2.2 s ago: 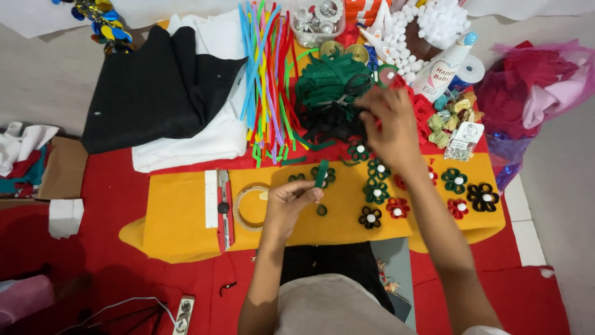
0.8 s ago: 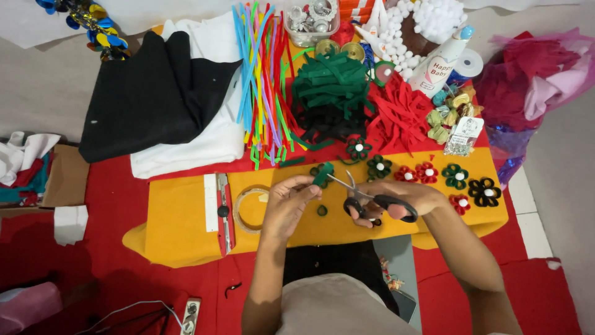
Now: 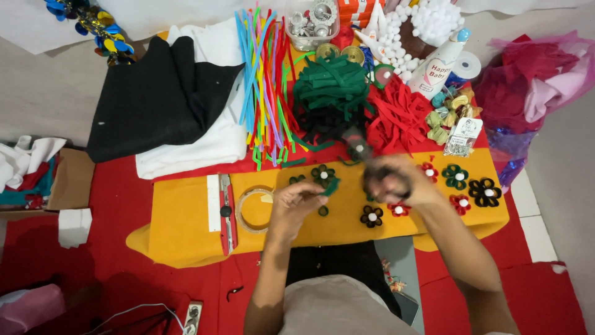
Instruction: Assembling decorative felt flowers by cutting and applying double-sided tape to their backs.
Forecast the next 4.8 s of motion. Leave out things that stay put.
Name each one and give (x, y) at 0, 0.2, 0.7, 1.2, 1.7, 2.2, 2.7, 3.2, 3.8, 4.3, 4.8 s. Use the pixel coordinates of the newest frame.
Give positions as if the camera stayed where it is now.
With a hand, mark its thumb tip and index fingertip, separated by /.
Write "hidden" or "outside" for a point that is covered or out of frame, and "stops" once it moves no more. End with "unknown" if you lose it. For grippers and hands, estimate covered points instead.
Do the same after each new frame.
black-handled scissors: (370, 166) (391, 119) (346, 110) stops
green felt strip petal: hidden hidden hidden (334, 164) (349, 161) (340, 181) (338, 199) (349, 219) (344, 221) (344, 208) (341, 204)
short green felt strip: (329, 188) (319, 184) (320, 175) (327, 177) (338, 195) (303, 214) stops
left hand: (329, 200)/(324, 191) (319, 198)/(315, 191) (316, 188)/(315, 187) (324, 189)/(319, 183) (330, 204)/(329, 198) (311, 207)/(304, 185) (324, 202)/(322, 200) (341, 213)/(343, 206) (344, 214)/(344, 204) (339, 207)/(337, 200) (337, 205)/(333, 200)
right hand: (387, 185)/(373, 180) (379, 143)/(392, 131) (353, 119)/(352, 97) (341, 160)/(338, 157) (361, 153)/(362, 148) (354, 183)/(355, 172) (355, 196)/(356, 194) (354, 205)/(348, 203) (345, 210)/(352, 208) (349, 211)/(355, 204) (348, 205)/(350, 197)

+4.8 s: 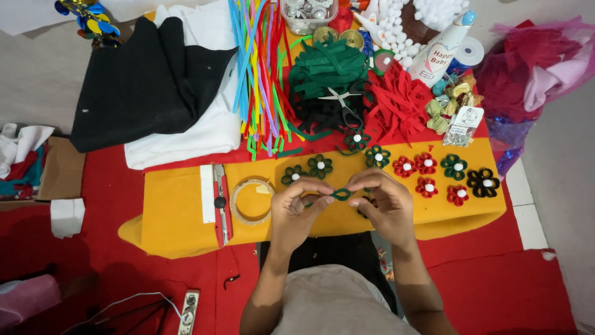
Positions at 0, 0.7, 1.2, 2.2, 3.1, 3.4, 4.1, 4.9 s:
black-handled scissors: (343, 100) (343, 100) (343, 100) (345, 99) (383, 118) (375, 159) (366, 200) (366, 189)
roll of double-sided tape: (253, 200) (253, 200) (253, 200) (253, 200) (259, 199) (278, 192) (318, 209) (260, 211)
short green felt strip: (301, 204) (301, 204) (303, 204) (306, 204) (292, 142) stops
left hand: (336, 196)/(333, 191) (336, 188)/(333, 184) (324, 190)/(325, 196) (303, 206)/(305, 205) (274, 219)/(253, 175) (297, 223)/(267, 160) (328, 247)/(312, 173) (278, 232)/(261, 187)
right hand: (348, 196)/(350, 187) (347, 186)/(345, 177) (363, 165)/(363, 160) (355, 121)/(359, 89) (375, 148)/(396, 108) (361, 182)/(376, 144) (362, 231)/(369, 189) (377, 193)/(389, 189)

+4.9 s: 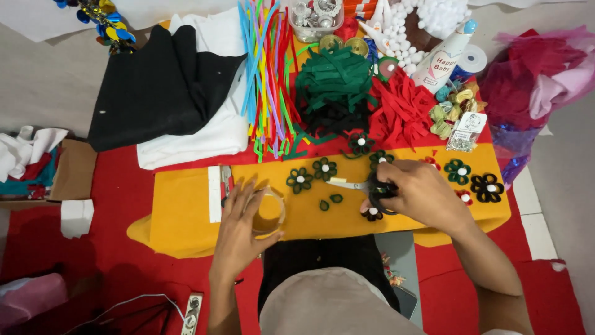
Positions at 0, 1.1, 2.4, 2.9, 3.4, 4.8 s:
black-handled scissors: (368, 188) (340, 107) stops
small green felt loop: (324, 205) (324, 205) (324, 205) (330, 196) (337, 186) (339, 192)
small piece of yellow-backed tape: (338, 180) (313, 187) (363, 181) (366, 184) (357, 194) (344, 198)
left hand: (282, 231)/(266, 187) (309, 187)/(307, 189) (324, 199)/(320, 193) (335, 199)/(337, 195) (339, 196)/(330, 192) (345, 199)/(342, 187)
right hand: (380, 194)/(392, 189) (354, 130)/(358, 96) (370, 181)/(367, 184) (373, 184)/(371, 188) (360, 196)/(362, 200) (343, 195)/(350, 203)

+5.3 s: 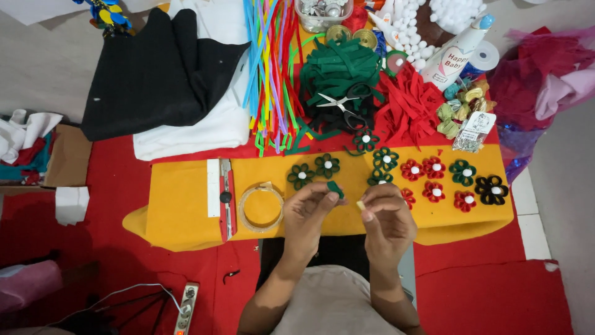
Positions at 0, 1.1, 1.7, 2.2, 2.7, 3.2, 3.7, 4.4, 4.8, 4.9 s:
small green felt loop: (335, 189) (340, 194) (335, 196) (343, 203) stops
left hand: (339, 194)/(339, 188) (345, 201)/(341, 190) (343, 200)/(346, 195) (350, 210)/(349, 197) (349, 208)/(345, 198) (342, 205)/(340, 187) (343, 205)/(341, 196) (344, 200)/(338, 195) stops
right hand: (364, 205)/(365, 211) (346, 194)/(352, 203) (352, 198)/(353, 201) (354, 200)/(358, 201) (347, 208)/(350, 202) (348, 201)/(349, 205) (344, 202)/(345, 204) (349, 199)/(348, 202) (347, 197)/(345, 198) (347, 197)/(345, 198)

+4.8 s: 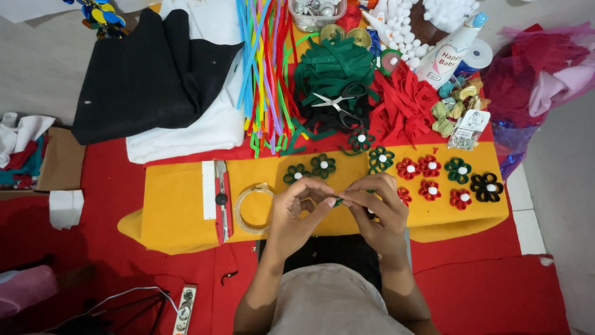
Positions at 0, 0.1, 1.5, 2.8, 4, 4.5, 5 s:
black-handled scissors: (339, 104) (339, 104) (339, 104) (339, 104) (341, 103) (355, 93) (382, 166)
roll of double-sided tape: (256, 208) (256, 208) (256, 208) (256, 208) (261, 205) (272, 203) (314, 210)
small green felt loop: (337, 201) (336, 201) (330, 193) (317, 198) stops
left hand: (335, 200)/(332, 191) (335, 201)/(333, 190) (326, 200)/(327, 186) (319, 207)/(319, 191) (286, 225)/(253, 177) (295, 216)/(268, 171) (338, 230)/(310, 172)
right hand: (342, 195)/(340, 196) (342, 195)/(340, 196) (329, 199)/(331, 181) (337, 196)/(327, 187) (354, 126)/(355, 94) (368, 109)/(367, 82) (357, 177)/(360, 160)

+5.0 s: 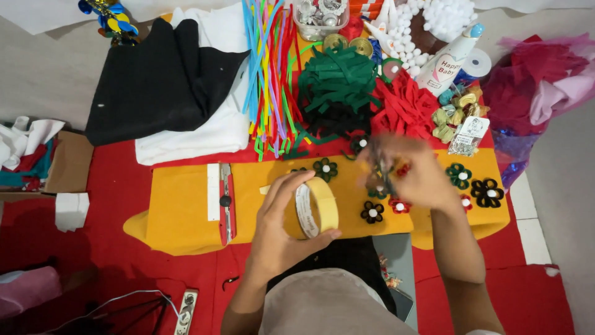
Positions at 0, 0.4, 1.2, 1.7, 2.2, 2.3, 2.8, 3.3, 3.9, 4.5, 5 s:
black-handled scissors: (381, 167) (359, 196) (357, 169) (382, 201) (386, 135) (381, 159) (366, 193) (367, 196) (373, 184) (364, 193) (362, 199)
roll of double-sided tape: (316, 207) (322, 209) (323, 212) (356, 229) (316, 220) (316, 218) (323, 221) (322, 227) (266, 218) (261, 216) (257, 214)
small piece of yellow-backed tape: hidden hidden hidden hidden hidden hidden hidden (336, 190) (345, 174) (331, 187) (316, 181)
left hand: (339, 231)/(313, 174) (344, 229)/(319, 175) (342, 231)/(331, 187) (322, 205)/(345, 203) (329, 193)/(323, 192) (326, 189)/(319, 190) (332, 194)/(328, 194) (333, 200)/(328, 199) (273, 208)/(258, 171) (307, 196)/(308, 184) (310, 186)/(313, 185)
right hand: (358, 181)/(361, 164) (332, 197)/(336, 193) (336, 168)/(349, 171) (346, 205)/(348, 199) (359, 159)/(369, 134) (371, 189)/(378, 158) (371, 221)/(382, 203) (384, 204)/(391, 199) (385, 198)/(395, 196) (382, 200)/(390, 197) (381, 210)/(381, 202)

